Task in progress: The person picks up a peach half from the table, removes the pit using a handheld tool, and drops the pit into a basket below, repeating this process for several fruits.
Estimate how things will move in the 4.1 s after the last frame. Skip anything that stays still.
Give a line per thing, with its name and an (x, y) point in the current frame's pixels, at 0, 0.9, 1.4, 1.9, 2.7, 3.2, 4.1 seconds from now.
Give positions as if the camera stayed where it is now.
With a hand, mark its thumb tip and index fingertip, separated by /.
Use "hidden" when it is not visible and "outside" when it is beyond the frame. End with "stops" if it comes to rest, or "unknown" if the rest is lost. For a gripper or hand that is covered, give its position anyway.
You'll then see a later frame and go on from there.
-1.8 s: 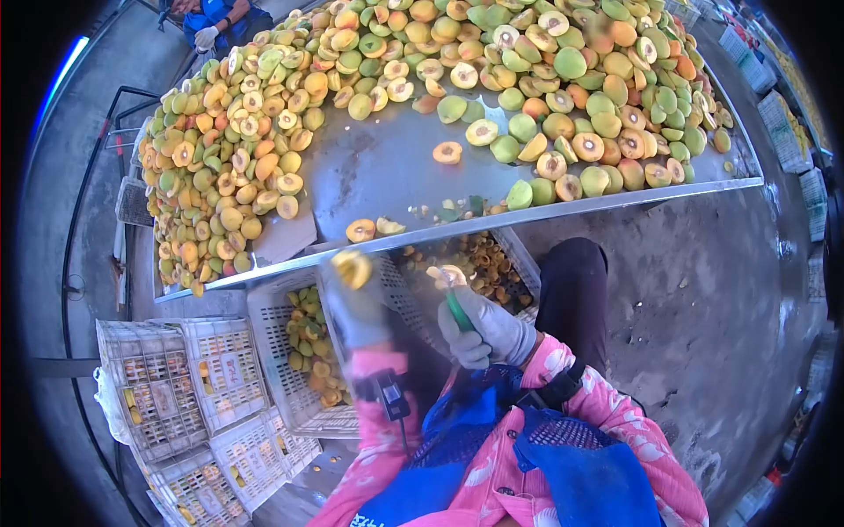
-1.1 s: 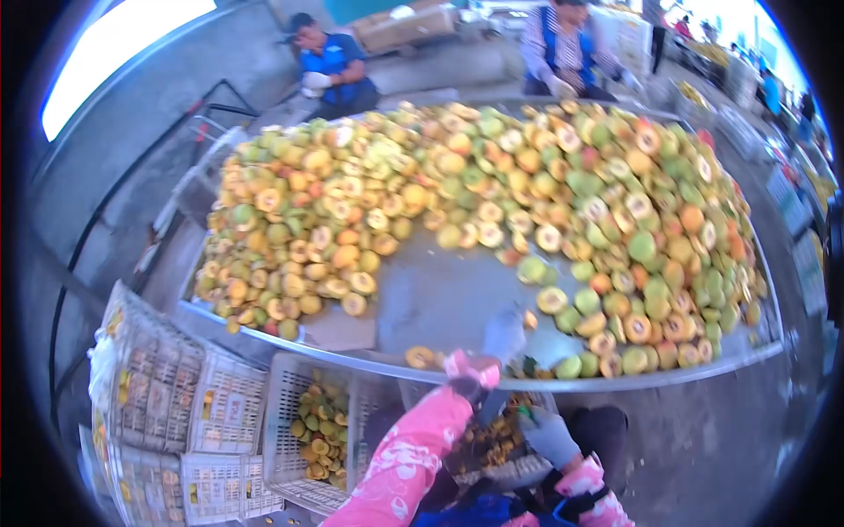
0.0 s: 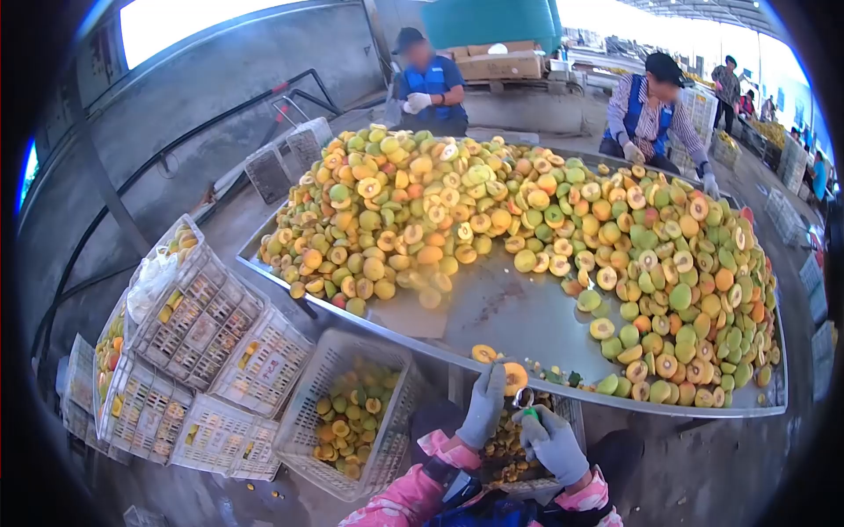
green-handled pitting tool: (529, 411) (544, 421) (553, 427) (531, 428) (578, 414) (555, 406) hidden
orange peach half: (512, 378) (566, 363) (595, 403) (448, 393) hidden hidden hidden
yellow-green peach half: (601, 328) (601, 328) (601, 328) (601, 328) (584, 343) (556, 387) (552, 405)
left hand: (500, 367)/(512, 362) (540, 364)/(542, 360) (562, 378)/(572, 392) (432, 375)/(435, 370) (583, 348)/(583, 326) (560, 376)/(560, 375) (563, 383)/(574, 384)
right hand: (527, 417)/(518, 421) (543, 394)/(529, 407) (562, 409)/(548, 441) (528, 426)/(537, 429) (573, 421)/(573, 425) (554, 410)/(548, 413) (552, 413)/(539, 430)

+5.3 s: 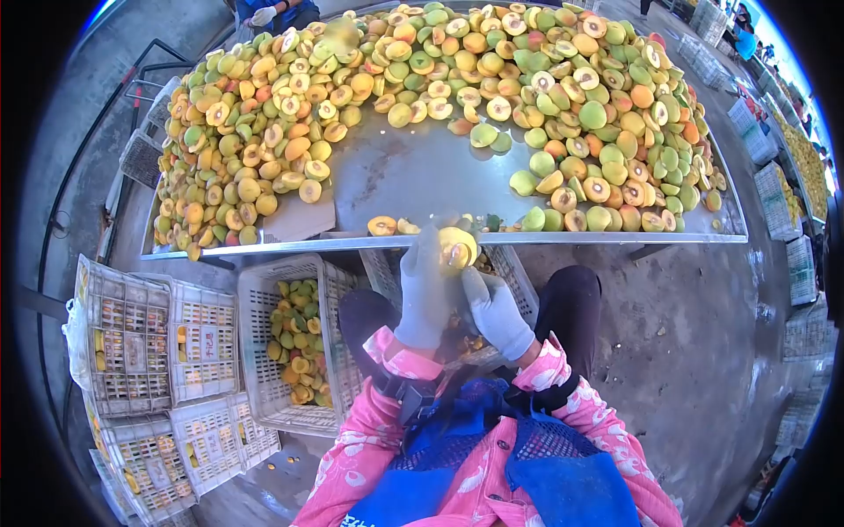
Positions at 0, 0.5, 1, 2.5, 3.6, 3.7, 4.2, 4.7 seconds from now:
green-handled pitting tool: (464, 269) (465, 278) (467, 299) (659, 194) (579, 181) (568, 186) (486, 264) (547, 240)
yellow-green peach half: (456, 248) (453, 260) (469, 262) hidden hidden hidden hidden hidden
yellow peach half with red pit: hidden hidden hidden hidden hidden hidden (435, 219) (530, 243)
bunch of peach halves: (600, 202) (600, 202) (600, 202) (590, 205) (515, 198) (503, 192) (513, 182) (513, 182)
left hand: (427, 228)/(453, 222) (445, 234)/(456, 224) (457, 235)/(468, 246) (457, 151)/(453, 140) (472, 196)/(468, 169) (462, 185)/(455, 171) (421, 207)/(436, 196) (529, 243)/(537, 219)
right hand: (464, 273)/(450, 287) (464, 275)/(458, 308) (477, 275)/(465, 322) (656, 194)/(661, 190) (576, 185)/(579, 178) (564, 189)/(566, 178) (479, 278)/(487, 263) (533, 251)/(532, 232)

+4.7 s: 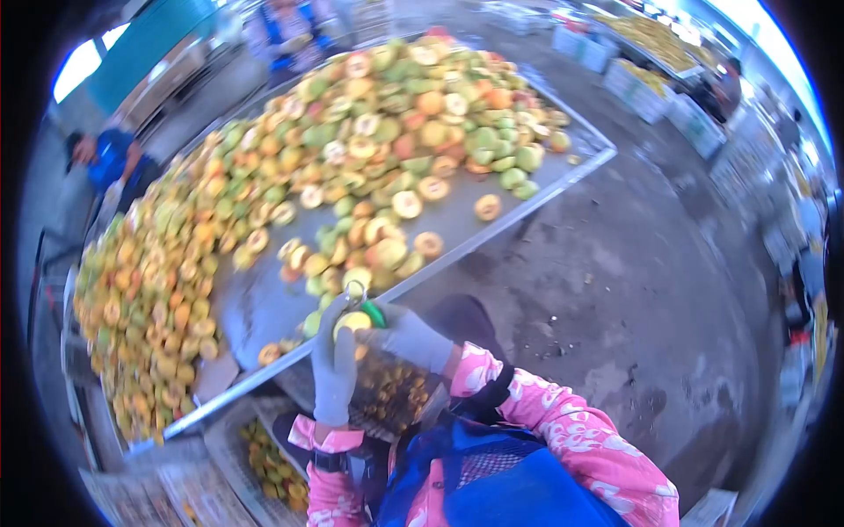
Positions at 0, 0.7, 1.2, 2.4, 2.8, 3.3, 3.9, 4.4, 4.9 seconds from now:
green-handled pitting tool: (371, 311) (593, 142) (560, 130) (396, 201) (391, 248) (306, 371) (309, 396) (316, 394) (318, 396)
pale yellow peach half: hidden hidden hidden hidden (272, 288) (279, 360) (282, 399) (301, 397) (296, 397)
bunch of peach halves: (359, 253) (359, 253) (359, 253) (353, 258) (314, 278) stops
orange-yellow peach half: (558, 141) (558, 141) (558, 141) (427, 192) stops
left hand: (348, 327)/(348, 301) (478, 214)/(475, 203) (527, 153)/(523, 133) (331, 250)/(328, 230) (258, 289)/(266, 273) (273, 356)/(274, 334) (262, 402)/(270, 369) (278, 391)/(291, 373) (269, 390)/(285, 366)
right hand: (359, 329)/(356, 310) (583, 148)/(595, 145) (554, 129)/(558, 128) (388, 210)/(384, 208) (385, 260)/(388, 250) (305, 379)/(312, 378) (307, 404)/(314, 406) (319, 404)/(329, 407) (321, 403)/(327, 404)

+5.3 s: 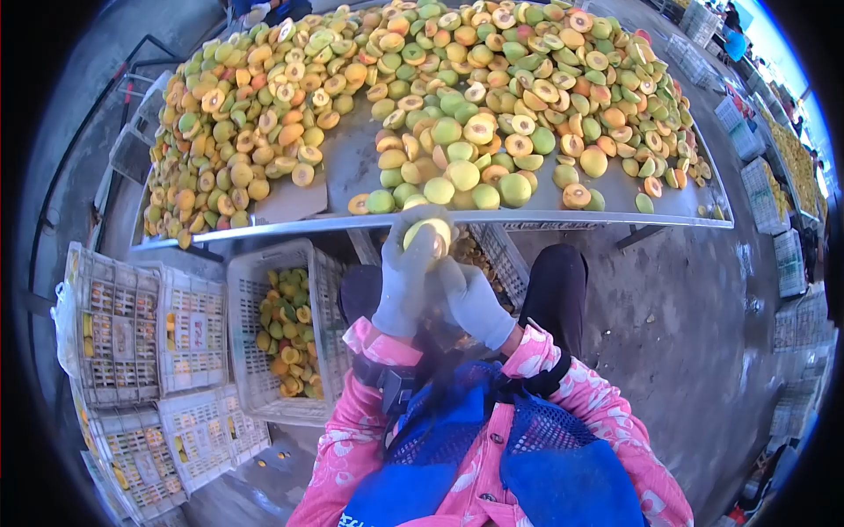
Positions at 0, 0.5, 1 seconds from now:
left hand: (417, 225)/(435, 212) (420, 226)/(434, 212) (431, 215)/(445, 219)

